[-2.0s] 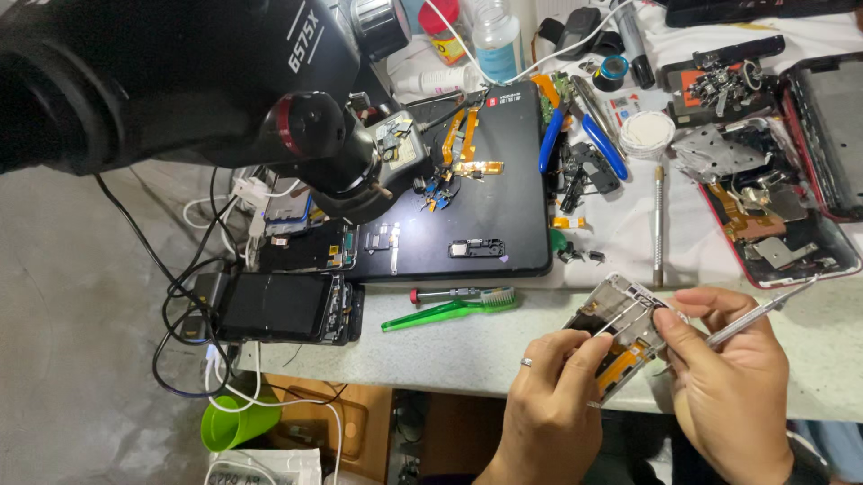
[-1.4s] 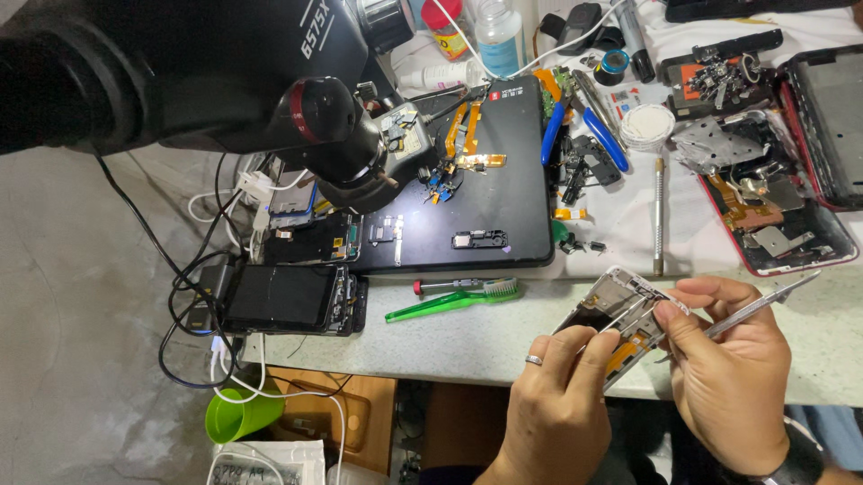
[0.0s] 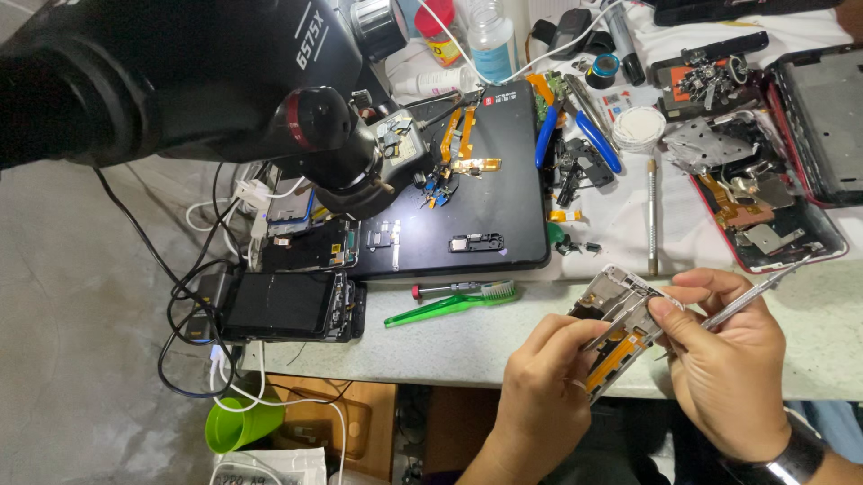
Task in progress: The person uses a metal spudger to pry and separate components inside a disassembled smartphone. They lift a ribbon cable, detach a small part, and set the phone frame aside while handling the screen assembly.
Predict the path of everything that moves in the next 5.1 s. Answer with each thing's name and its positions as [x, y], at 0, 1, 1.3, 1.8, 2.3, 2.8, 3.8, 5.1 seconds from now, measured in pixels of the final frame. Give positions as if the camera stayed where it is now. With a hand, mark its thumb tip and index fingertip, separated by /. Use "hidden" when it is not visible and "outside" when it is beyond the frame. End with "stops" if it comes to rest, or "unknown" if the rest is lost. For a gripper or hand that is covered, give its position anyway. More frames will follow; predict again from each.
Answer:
silver smartphone frame with screen and orange ribbon cables: [615, 329] [614, 323] [613, 323] [613, 329] [611, 333] [603, 338] [610, 337] [645, 300]
silver metal spudger: [744, 299] [748, 296] [745, 298] [745, 296] [745, 291] [746, 281] [745, 275] [785, 255]
curved metal tweezers: [607, 331] [616, 316] [615, 315] [618, 309] [610, 306] [545, 277] [574, 273] [475, 205]
left hand: [587, 355]/[607, 326] [585, 361]/[613, 326] [582, 357]/[613, 318] [586, 349]/[610, 315] [580, 351]/[600, 313] [539, 300]/[539, 271] [551, 286]/[554, 279] [681, 298]/[662, 213]
right hand: [666, 305]/[683, 278] [668, 299]/[690, 271] [664, 303]/[689, 274] [664, 300]/[686, 272] [662, 300]/[683, 269] [663, 298]/[674, 277] [664, 300]/[672, 276] [709, 263]/[712, 232]

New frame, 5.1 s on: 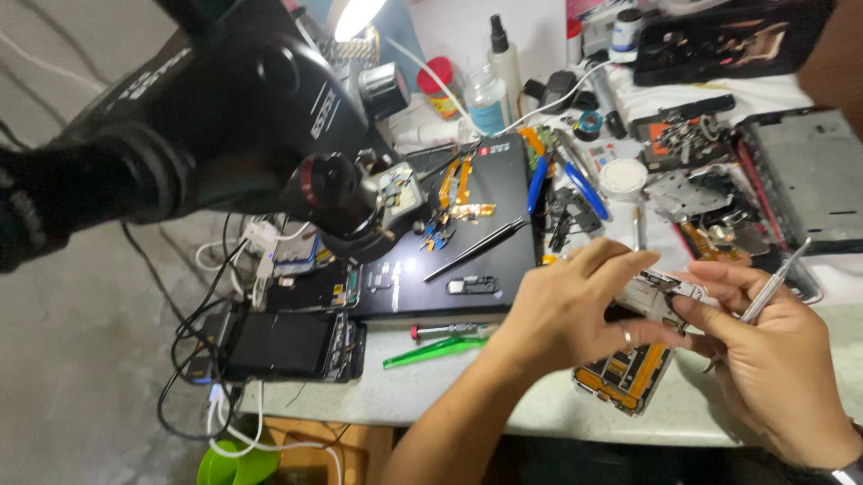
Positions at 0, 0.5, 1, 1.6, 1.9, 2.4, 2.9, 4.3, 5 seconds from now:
silver smartphone frame with screen and orange ribbon cables: [638, 337] [651, 268] [644, 286] [627, 306] [630, 311] [628, 313] [629, 315] [643, 335] [641, 336]
silver metal spudger: [766, 294] [805, 262] [790, 263] [764, 271] [762, 274] [761, 272] [777, 272] [766, 279] [762, 281]
left hand: [668, 336]/[647, 256] [672, 335]/[618, 237] [634, 311]/[640, 270] [618, 312]/[638, 298] [619, 321]/[641, 297] [623, 326]/[641, 298] [624, 334]/[642, 301] [630, 348]/[645, 326] [628, 346]/[640, 328]
right hand: [697, 301]/[698, 271] [704, 283]/[715, 242] [685, 269]/[705, 218] [690, 295]/[697, 275] [689, 296]/[694, 276] [693, 295]/[693, 275] [715, 290]/[690, 277] [727, 324]/[698, 289] [728, 326]/[700, 291]

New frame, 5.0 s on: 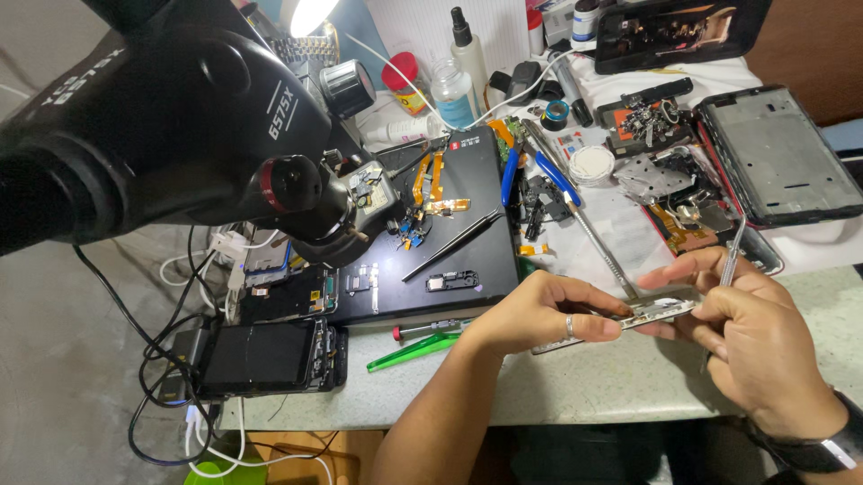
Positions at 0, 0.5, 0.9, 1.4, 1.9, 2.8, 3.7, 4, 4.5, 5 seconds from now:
silver metal spudger: [731, 261] [839, 305] [795, 277] [774, 302] [779, 298] [781, 294] [781, 267] stops
right hand: [703, 307]/[674, 275] [820, 261]/[780, 285] [790, 300]/[750, 319] [760, 304]/[725, 298] [767, 303]/[755, 289] [767, 299]/[764, 290] [749, 281]/[749, 268] [768, 273]/[769, 268] [760, 282]/[762, 270] [739, 289]/[743, 274]

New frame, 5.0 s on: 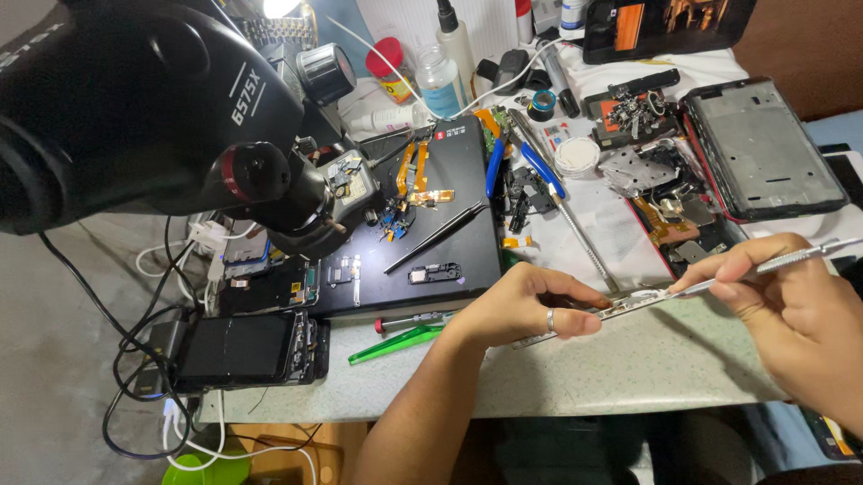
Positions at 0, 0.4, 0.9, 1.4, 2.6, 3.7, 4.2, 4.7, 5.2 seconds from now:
silver smartphone frame with screen and orange ribbon cables: [601, 315] [605, 326] [607, 322] [607, 330] [639, 282] [655, 348] [653, 353] [651, 355] [638, 360]
silver metal spudger: [766, 265] [754, 257] [759, 269] [764, 265] [683, 215] hidden hidden hidden hidden
left hand: [590, 327]/[598, 309] [592, 338]/[600, 315] [597, 334]/[605, 310] [595, 349]/[606, 319] [642, 353]/[597, 273] [576, 278]/[583, 266] [580, 287]/[586, 273] [581, 283]/[586, 279] [579, 270]/[584, 272]
right hand: [721, 283]/[725, 268] [715, 287]/[714, 268] [711, 288]/[717, 268] [720, 292]/[719, 263] [670, 304]/[642, 230] [660, 300]/[606, 314] [652, 287]/[594, 299] [653, 281]/[593, 293] [639, 288]/[568, 309]

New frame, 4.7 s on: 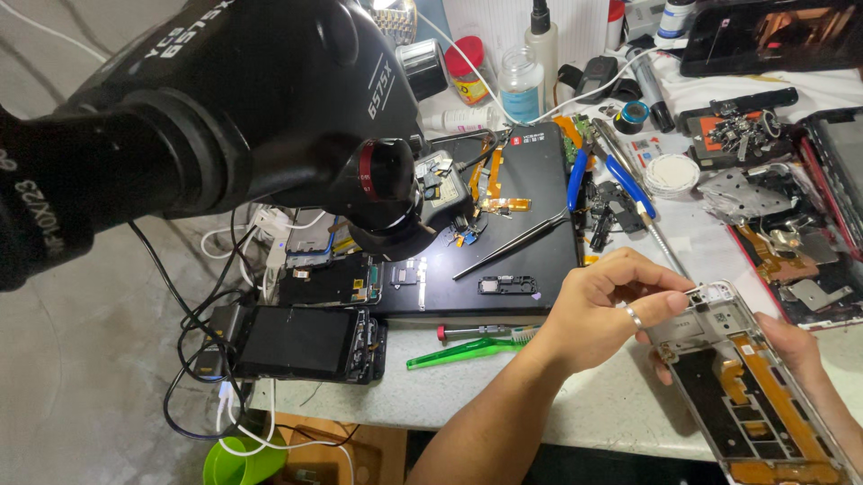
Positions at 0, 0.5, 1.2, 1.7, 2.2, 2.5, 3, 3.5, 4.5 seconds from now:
silver smartphone frame with screen and orange ribbon cables: [742, 385] [729, 388] [723, 393] [711, 391] [712, 397] [715, 402] [718, 397] [708, 391] [713, 411]
left hand: [677, 302]/[680, 298] [672, 288]/[672, 290] [667, 303]/[664, 294] [674, 300]/[666, 297] [674, 313]/[672, 307] [672, 320]/[667, 320] [671, 314]/[668, 313] [669, 304]/[665, 298] [666, 352]/[662, 338]
right hand: [743, 306]/[665, 311] [730, 313]/[646, 326] [726, 320]/[674, 321] [745, 330]/[678, 343] [737, 334]/[681, 356] [739, 353]/[692, 376] [743, 347]/[692, 369] [715, 340]/[673, 382] [731, 370]/[682, 386]

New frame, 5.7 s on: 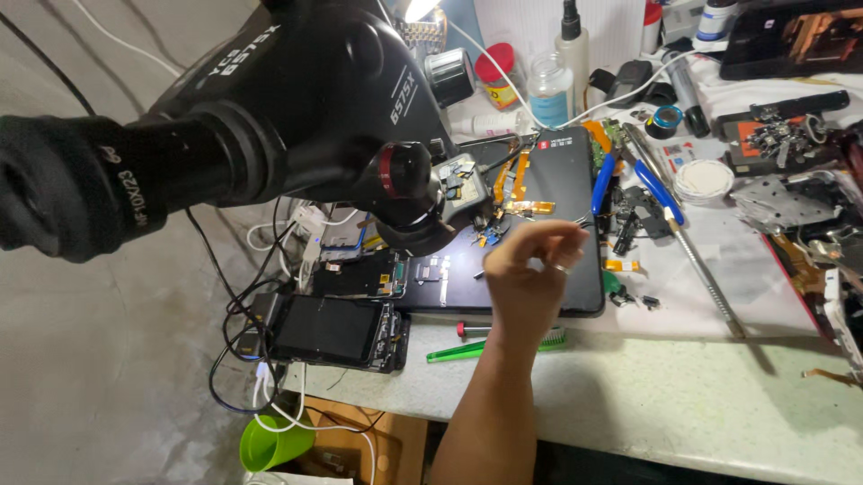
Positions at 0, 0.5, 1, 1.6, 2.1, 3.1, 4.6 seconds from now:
silver smartphone frame with screen and orange ribbon cables: [843, 323] [832, 376] [861, 371] [823, 368] outside [852, 365] outside
silver metal spudger: hidden [860, 301] outside [848, 273] outside outside outside
curved metal tweezers: [577, 224] [556, 232] [664, 225] [701, 232] [715, 241] [741, 268] [766, 316]
left hand: [580, 237]/[574, 228] [539, 247]/[540, 247] [635, 240]/[640, 220] [666, 249]/[702, 220] [700, 264]/[707, 236] [690, 278]/[721, 260] [730, 325]/[747, 311]
right hand: [800, 351]/[798, 306] [823, 351]/[820, 303] [855, 340]/[844, 290] [844, 346]/[809, 289] outside/[813, 270] [859, 363]/[819, 284] [862, 393]/[811, 309]

